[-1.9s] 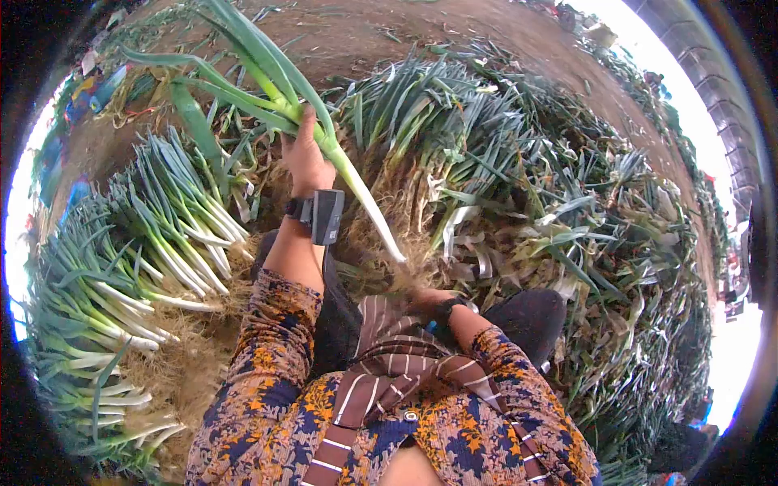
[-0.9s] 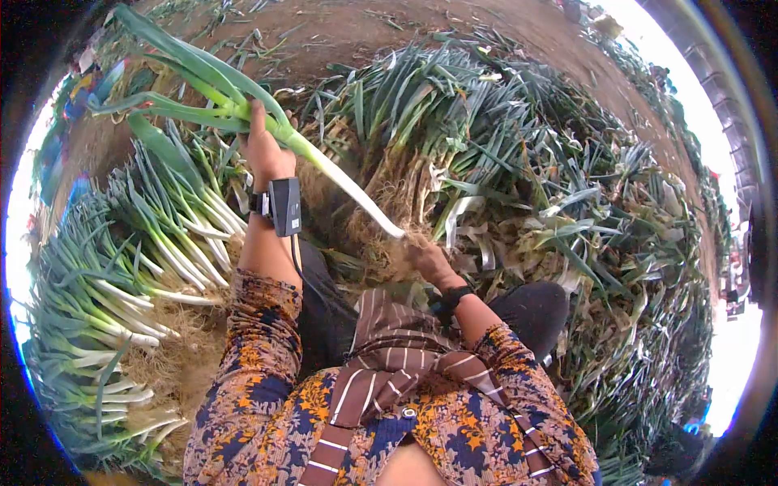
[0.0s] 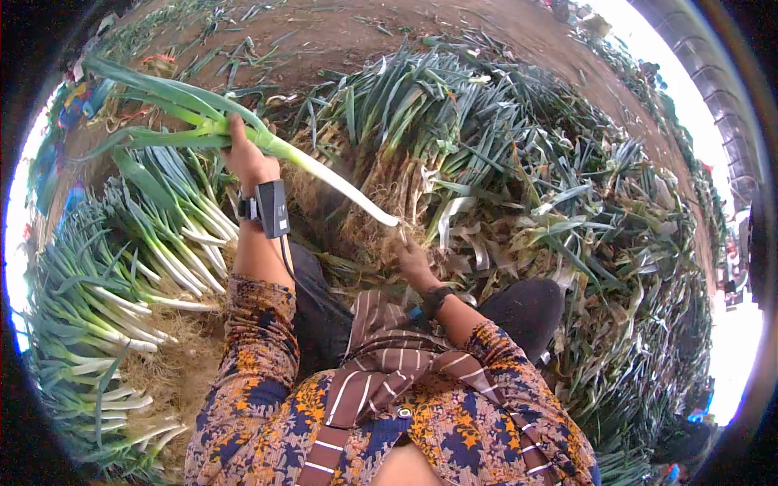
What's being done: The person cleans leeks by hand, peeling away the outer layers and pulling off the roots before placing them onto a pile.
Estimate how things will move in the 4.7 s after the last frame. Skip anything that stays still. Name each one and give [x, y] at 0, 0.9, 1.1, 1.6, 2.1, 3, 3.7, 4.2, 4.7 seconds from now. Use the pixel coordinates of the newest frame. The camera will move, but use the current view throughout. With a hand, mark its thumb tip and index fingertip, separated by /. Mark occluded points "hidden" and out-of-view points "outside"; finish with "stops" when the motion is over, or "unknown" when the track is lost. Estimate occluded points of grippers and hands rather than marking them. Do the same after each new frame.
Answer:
large leek with roots: [286, 149] [289, 167] [290, 166] [270, 152] [250, 153] [304, 151] [267, 161] [287, 154] [135, 201]
left hand: [234, 117]/[228, 122] [210, 137]/[221, 137] [211, 136]/[220, 135] [216, 126]/[229, 124] [181, 146]/[203, 134] [261, 113]/[286, 108] [215, 128]/[240, 124] [248, 117]/[273, 118] [106, 186]/[117, 185]
right hand: [392, 248]/[393, 240] [442, 236]/[431, 223] [444, 233]/[432, 221] [446, 230]/[444, 238] [521, 212]/[525, 212] [397, 222]/[405, 211] [470, 269]/[473, 281] [539, 292]/[538, 294] [503, 249]/[504, 237]

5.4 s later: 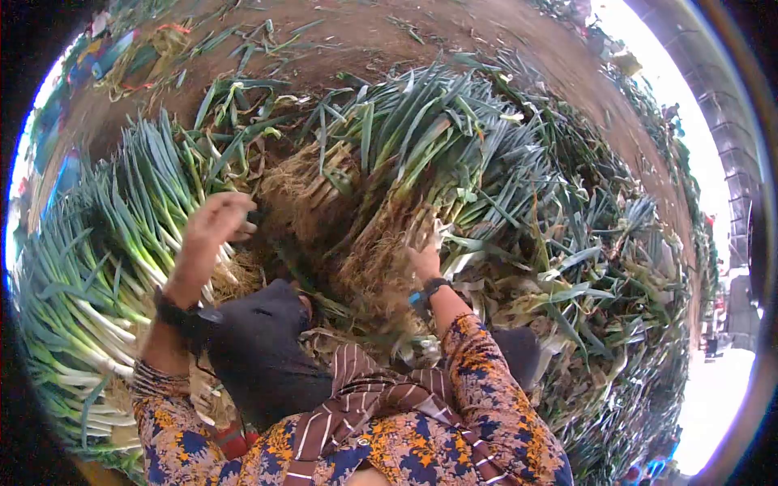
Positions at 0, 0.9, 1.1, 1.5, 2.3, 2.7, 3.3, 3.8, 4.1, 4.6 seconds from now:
slender leek with curved stem: hidden [553, 303] [573, 312] [470, 245] [435, 235] [412, 241] [401, 221] [395, 225] [414, 246] [414, 250]
outer leek leaf with dirty sheath: hidden hidden hidden hidden hidden [456, 161] [573, 272] [583, 273] hidden hidden
left hand: [235, 208]/[244, 205] [539, 266]/[551, 275] [573, 283]/[576, 278] [484, 276]/[486, 257] [426, 240]/[431, 226] [425, 233]/[420, 224] [394, 219]/[396, 214] [371, 201]/[378, 200] [413, 226]/[420, 234] [412, 241]/[418, 226]
right hand: [407, 247]/[427, 246] [551, 404]/[558, 395] [561, 390]/[571, 377] [481, 270]/[473, 266] [432, 264]/[443, 250] [456, 264]/[456, 264] [562, 280]/[564, 280] [556, 286]/[557, 283] [425, 268]/[438, 237] [416, 277]/[439, 238]

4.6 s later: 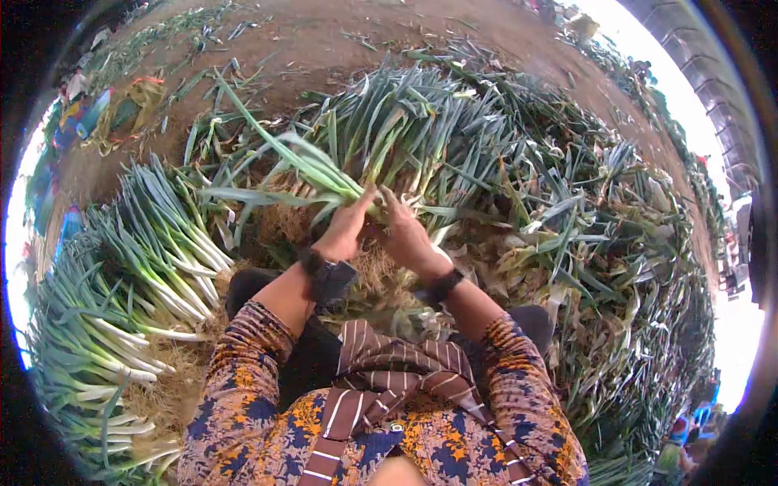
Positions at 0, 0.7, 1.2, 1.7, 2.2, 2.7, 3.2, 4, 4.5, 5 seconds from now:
slender leek with curved stem: [372, 207] [358, 215] [341, 211] [352, 189] [340, 197] [324, 212] [337, 211] [328, 211] [326, 207] [344, 210]
long green leek leaf: hidden [406, 180] [440, 189] [417, 202] stops
left hand: [366, 196]/[371, 185] [347, 164]/[356, 187] [297, 152]/[321, 167] [362, 177]/[364, 180] [333, 164]/[345, 173] [313, 159]/[317, 161] [340, 167]/[348, 168] [322, 158]/[321, 176] [308, 160]/[318, 163] [346, 173]/[345, 173]
right hand: [381, 232]/[394, 194] [410, 215]/[404, 217] [450, 248]/[456, 224] [378, 268]/[377, 251] [386, 268]/[393, 254] [375, 266]/[370, 254] [350, 226]/[356, 219] [378, 259]/[381, 258] [503, 237]/[505, 223] [358, 225]/[363, 215]

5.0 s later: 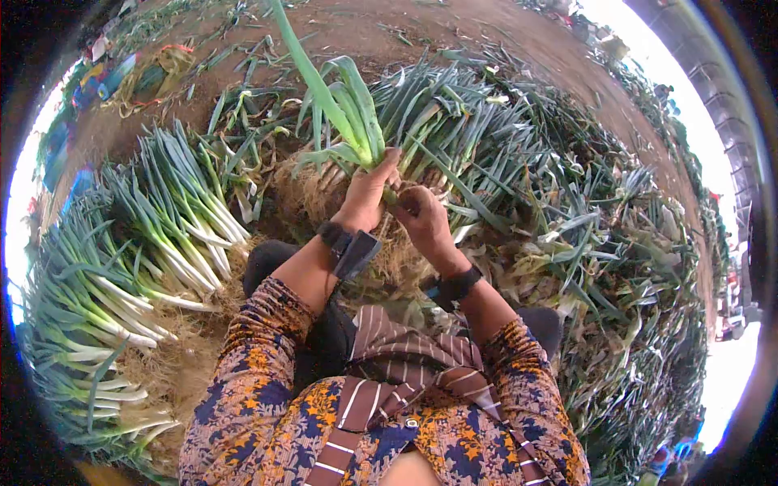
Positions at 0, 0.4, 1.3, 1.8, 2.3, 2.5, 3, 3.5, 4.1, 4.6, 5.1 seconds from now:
slender leek with curved stem: [388, 191] [383, 188] [314, 159] [341, 182] [355, 189] [358, 193] [352, 208] [328, 189] [336, 190] [349, 189] [310, 166]
left hand: [397, 154]/[395, 155] [391, 160]/[388, 149] [282, 117]/[284, 120] [315, 123]/[335, 127] [331, 121]/[360, 138] [332, 125]/[363, 148] [313, 132]/[340, 168] [276, 121]/[303, 143] [299, 119]/[323, 143] [297, 127]/[325, 150] [249, 122]/[277, 134]
right hand: [398, 209]/[405, 199] [396, 217]/[398, 210] [460, 299]/[463, 296] [390, 219]/[382, 206] [373, 214]/[373, 209] [372, 226]/[371, 225] [462, 273]/[462, 271] [439, 260]/[427, 258] [427, 286]/[427, 276] [455, 258]/[455, 251] [511, 231]/[507, 230]

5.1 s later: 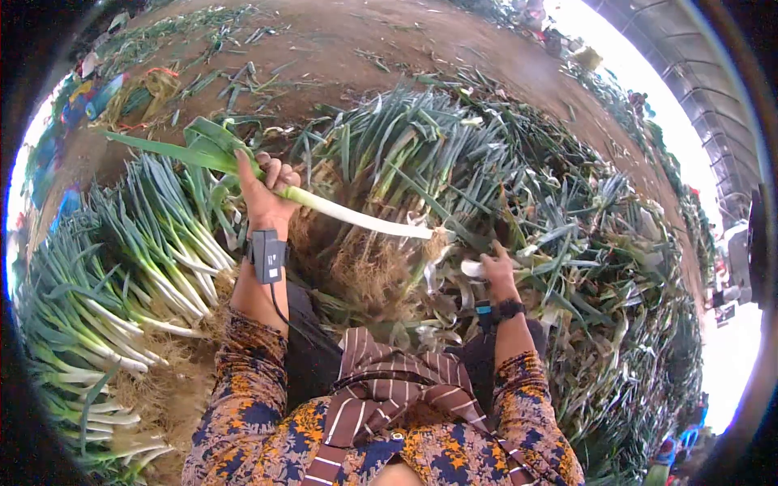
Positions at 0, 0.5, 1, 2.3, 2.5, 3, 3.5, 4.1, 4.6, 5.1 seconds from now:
slender leek with curved stem: [294, 194] [308, 201] [324, 212] [316, 210] [318, 207] [306, 201] [316, 209] stops
left hand: [237, 152]/[263, 164] [259, 158]/[274, 172] [287, 150]/[301, 162] [271, 154]/[283, 165] [268, 156]/[281, 170] [263, 155]/[275, 166] [276, 156]/[288, 165] [284, 156]/[295, 166] stops
right hand: [488, 248]/[485, 247] [431, 255]/[425, 239] [421, 293]/[419, 294] [445, 274]/[447, 275] [458, 269]/[457, 267] [453, 262]/[457, 248] [412, 280]/[414, 264] [432, 279]/[428, 277] [431, 287]/[431, 280] [425, 296]/[422, 292]

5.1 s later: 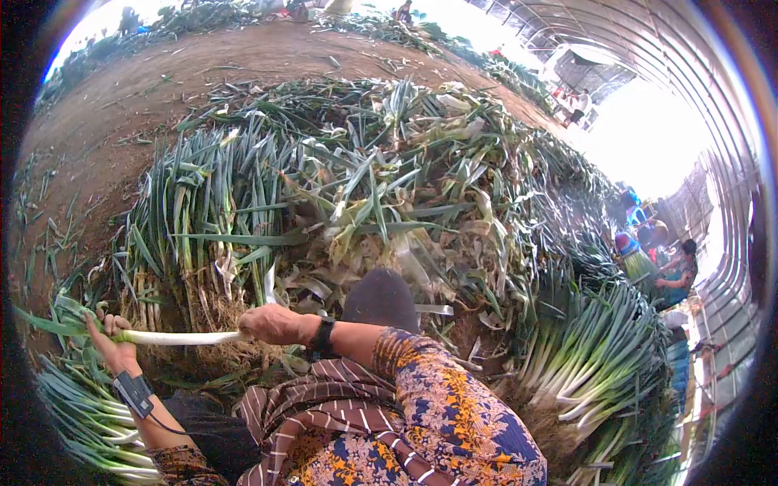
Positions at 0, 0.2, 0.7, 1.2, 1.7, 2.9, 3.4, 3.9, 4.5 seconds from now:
right hand: [253, 332]/[249, 330] [250, 334]/[249, 331] [248, 336]/[249, 331] [249, 336]/[243, 332] [258, 349]/[258, 348] [263, 364]/[257, 362] [262, 366]/[262, 362] [264, 370]/[262, 368] [257, 367]/[256, 364]

